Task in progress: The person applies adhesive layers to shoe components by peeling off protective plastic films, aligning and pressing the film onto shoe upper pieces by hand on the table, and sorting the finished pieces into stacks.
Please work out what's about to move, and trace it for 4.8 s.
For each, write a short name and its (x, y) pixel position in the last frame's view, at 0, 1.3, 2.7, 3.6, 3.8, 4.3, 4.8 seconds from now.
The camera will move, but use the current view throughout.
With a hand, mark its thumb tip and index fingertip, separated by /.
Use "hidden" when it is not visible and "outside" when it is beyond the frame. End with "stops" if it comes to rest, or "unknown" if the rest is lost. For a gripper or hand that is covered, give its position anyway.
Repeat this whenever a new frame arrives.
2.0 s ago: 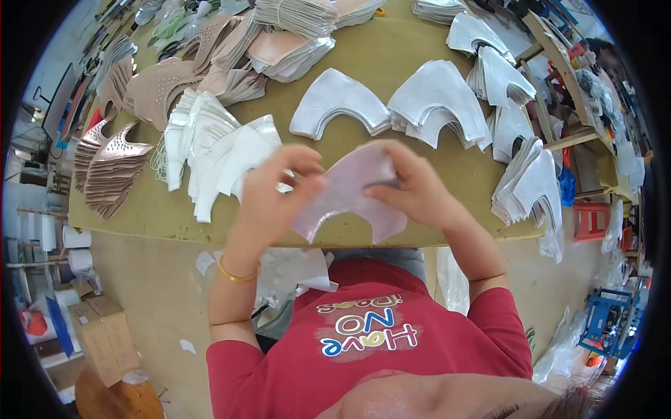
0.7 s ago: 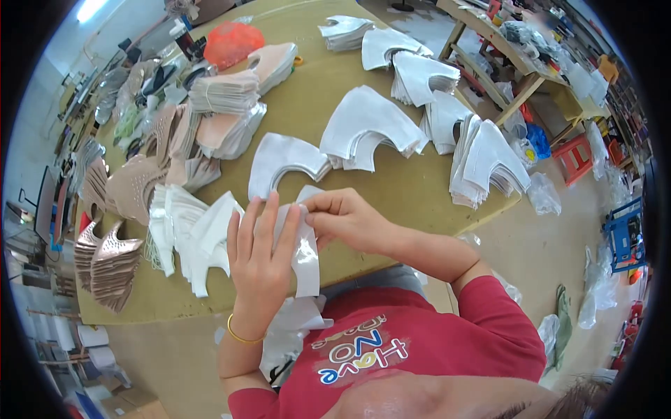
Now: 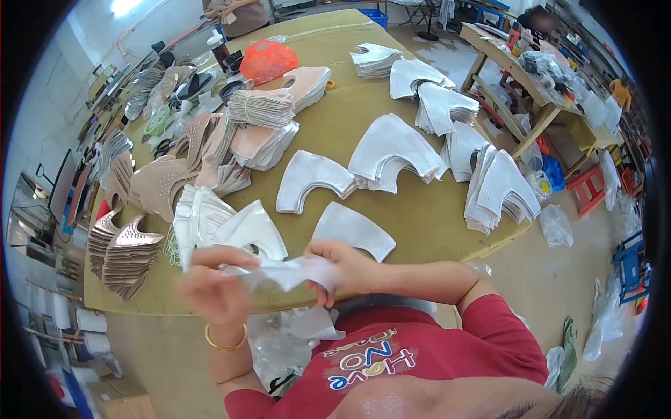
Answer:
arch-shaped shoe upper piece: (350, 225) (350, 225) (350, 225) (350, 225) (344, 224) (384, 140) (390, 142)
arch-shaped shoe upper piece: (311, 170) (311, 170) (311, 170) (311, 170) (311, 170) (317, 172) (339, 241)
clear adhesive film: (257, 269) (342, 230) (344, 229) (337, 227) hidden hidden hidden
white backing paper: (291, 274) (318, 327) (318, 327) (318, 327) hidden hidden hidden
left hand: (235, 275)/(222, 275) (319, 253)/(315, 235) (322, 250)/(312, 227) (313, 247)/(317, 229) (329, 234)/(326, 213) (297, 181)/(280, 173) (296, 243)/(292, 233)
right hand: (304, 267)/(305, 276) (372, 232)/(361, 219) (366, 229)/(351, 203) (367, 283)/(351, 237) (366, 255)/(359, 206) (402, 157)/(398, 112) (346, 241)/(335, 201)

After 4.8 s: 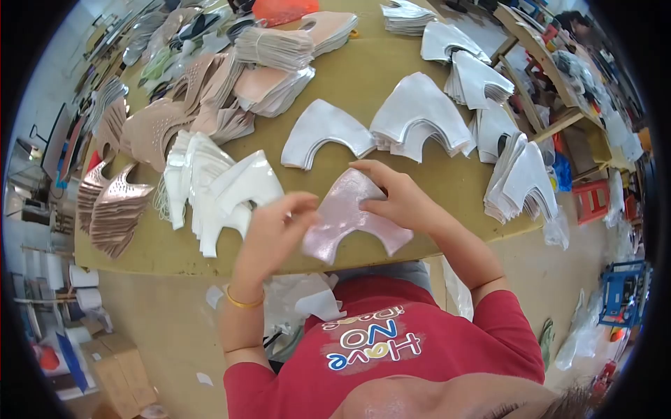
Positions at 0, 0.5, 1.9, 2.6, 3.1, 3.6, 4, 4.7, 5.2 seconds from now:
clear adhesive film: (252, 180) (263, 179) (338, 212) (263, 179) (349, 214) (361, 200) stops
white backing paper: (252, 180) (263, 180) (348, 233) (310, 311) (316, 290) (316, 290) hidden hidden hidden
left hand: (304, 207)/(300, 195) (261, 167)/(250, 160) (333, 216)/(343, 194) (217, 193)/(184, 192) (318, 210)/(291, 172) (337, 218)/(335, 200) (337, 213)/(331, 189) stops
right hand: (362, 210)/(353, 162) (371, 201)/(365, 164) (355, 200)/(339, 198) (318, 306)/(313, 280) (390, 210)/(393, 205) (392, 207)/(383, 190) (386, 204)/(376, 173) stops

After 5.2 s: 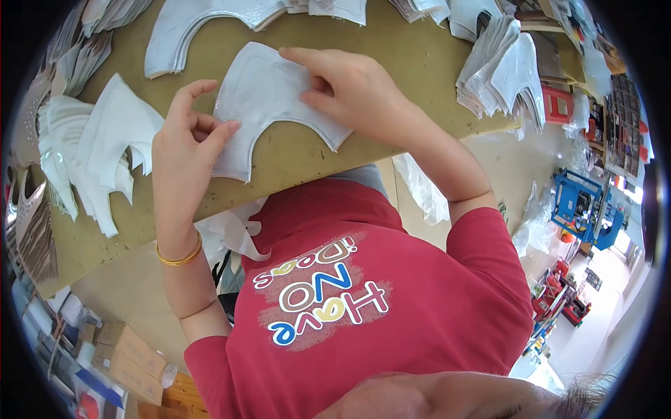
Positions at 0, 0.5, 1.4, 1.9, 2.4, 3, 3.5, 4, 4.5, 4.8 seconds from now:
arch-shaped shoe upper piece: (266, 89) (266, 89) outside outside outside stops
arch-shaped shoe upper piece: (204, 8) (204, 8) outside outside (262, 104) (274, 92) stops
clear adhesive film: (120, 115) (120, 115) (120, 115) (120, 115) (134, 116) (121, 129) (176, 187) (192, 186) (178, 198) (53, 230)
white backing paper: hidden hidden hidden hidden (128, 121) (122, 134) (219, 221) (237, 232) (219, 239) (236, 258)
left hand: (234, 124)/(215, 91) (229, 132)/(224, 95) (180, 10)/(153, 0) (130, 32)/(110, 29) (125, 114)/(100, 101) (92, 120)/(81, 116) (157, 208)/(139, 199) (193, 194)/(185, 180) (105, 262)/(86, 287) unknown
right hand: (313, 97)/(288, 53) (303, 183)/(275, 110) outside unknown

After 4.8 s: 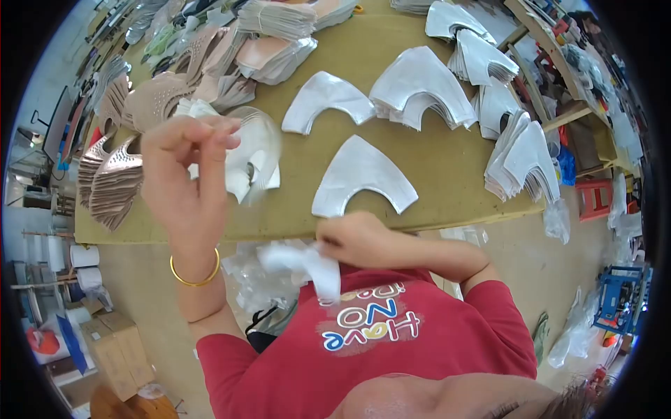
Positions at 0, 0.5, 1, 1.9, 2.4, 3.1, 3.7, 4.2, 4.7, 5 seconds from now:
arch-shaped shoe upper piece: (361, 168) (361, 168) (361, 168) (361, 168) (361, 168) (361, 168) (364, 163) (415, 73) (429, 77) (429, 77)
arch-shaped shoe upper piece: (326, 92) (326, 92) (326, 92) (326, 92) (326, 92) (326, 92) (326, 92) (334, 94) (337, 134) (349, 164)
clear adhesive film: (254, 147) (349, 162) (370, 179) (362, 169) (363, 169) (361, 168) hidden hidden hidden hidden
white backing paper: (308, 264) (316, 248) (316, 248) hidden hidden hidden hidden hidden hidden hidden
left hand: (223, 131)/(201, 125) (321, 177)/(306, 157) (329, 193)/(330, 177) (337, 179)/(330, 157) (337, 179)/(330, 158) (336, 179)/(331, 159) (344, 178)/(339, 165) (322, 104)/(303, 87) (303, 132)/(297, 113) (250, 149)/(236, 127)
right hand: (326, 254)/(321, 237) (380, 169)/(373, 155) (410, 181)/(403, 166) (388, 176)/(378, 145) (389, 174)/(378, 146) (388, 176)/(377, 147) (381, 188)/(381, 139) (434, 96)/(439, 55) (354, 158)/(353, 100) (367, 175)/(368, 137)

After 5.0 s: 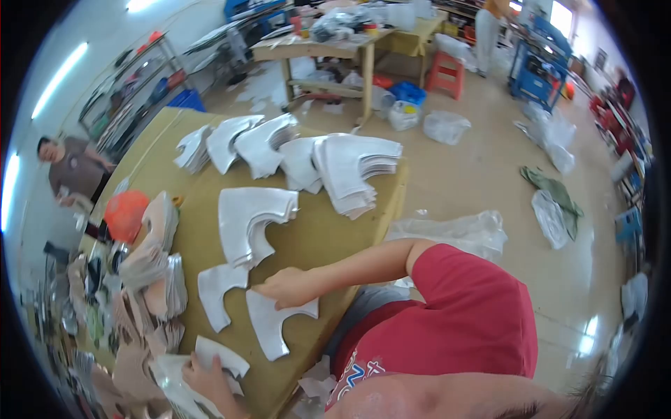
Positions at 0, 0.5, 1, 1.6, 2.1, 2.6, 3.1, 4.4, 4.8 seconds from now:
arch-shaped shoe upper piece: (268, 312) (263, 320) (266, 328) (271, 306) stops
clear adhesive film: (216, 354) (216, 357) (219, 355) (243, 361) (265, 355) (269, 347) (253, 356) (248, 368) (223, 350)
white backing paper: (216, 354) (217, 357) (223, 356) (247, 362) (273, 362) (275, 356) (257, 358) (275, 366) (312, 386)
left hand: (214, 360)/(193, 354) (206, 360)/(194, 359) (217, 345)/(201, 342) (246, 338)/(227, 330) (253, 349)/(238, 337) (257, 352)/(241, 336) (246, 356)/(238, 354) (214, 388)/(203, 392) (212, 373)/(205, 373)
right hand: (280, 309)/(257, 288) (278, 310)/(259, 298) (271, 323)/(259, 310) (250, 358)/(245, 347) (258, 346)/(248, 349) (255, 336)/(253, 343) (344, 1)/(339, 2) (276, 369)/(280, 374) (293, 369)/(263, 358)

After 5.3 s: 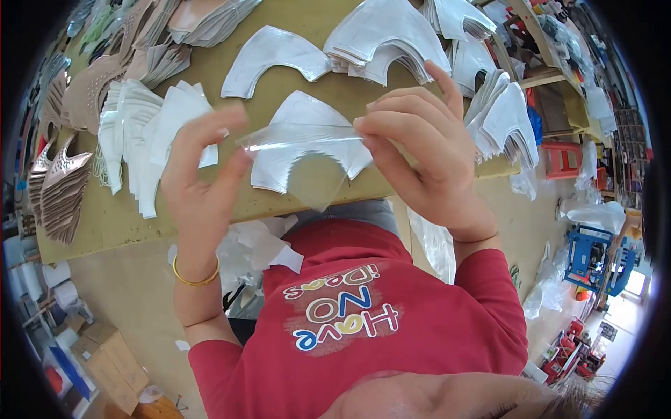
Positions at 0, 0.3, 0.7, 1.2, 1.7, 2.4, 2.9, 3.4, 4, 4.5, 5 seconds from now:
arch-shaped shoe upper piece: (306, 124) (306, 124) (306, 124) (306, 124) (306, 124) (306, 124) (298, 122) (394, 13) (398, 18) (398, 9) (398, 9)
arch-shaped shoe upper piece: (273, 48) (273, 48) (273, 48) (273, 48) (273, 48) (273, 48) (273, 48) (273, 48) (274, 43) (273, 33) (278, 65)
clear adhesive film: (306, 147) (314, 134) (307, 125) (307, 125) (308, 128) (298, 127) (302, 119) hidden hidden hidden hidden
left hand: (247, 145)/(226, 104) (265, 163)/(266, 149) (272, 151)/(270, 127) (274, 151)/(270, 124) (275, 150)/(270, 125) (274, 150)/(270, 126) (281, 147)/(274, 104) (259, 58)/(242, 43) (244, 51)/(233, 35) (237, 53)/(239, 33) (247, 87)/(254, 60)
right hand: (367, 138)/(362, 127) (362, 139)/(358, 119) (336, 132)/(324, 90) (337, 132)/(323, 91) (337, 132)/(322, 92) (328, 144)/(314, 106) (319, 186)/(303, 128) (409, 46)/outside (367, 45)/outside (314, 64)/(315, 3) (289, 59)/(280, 26)

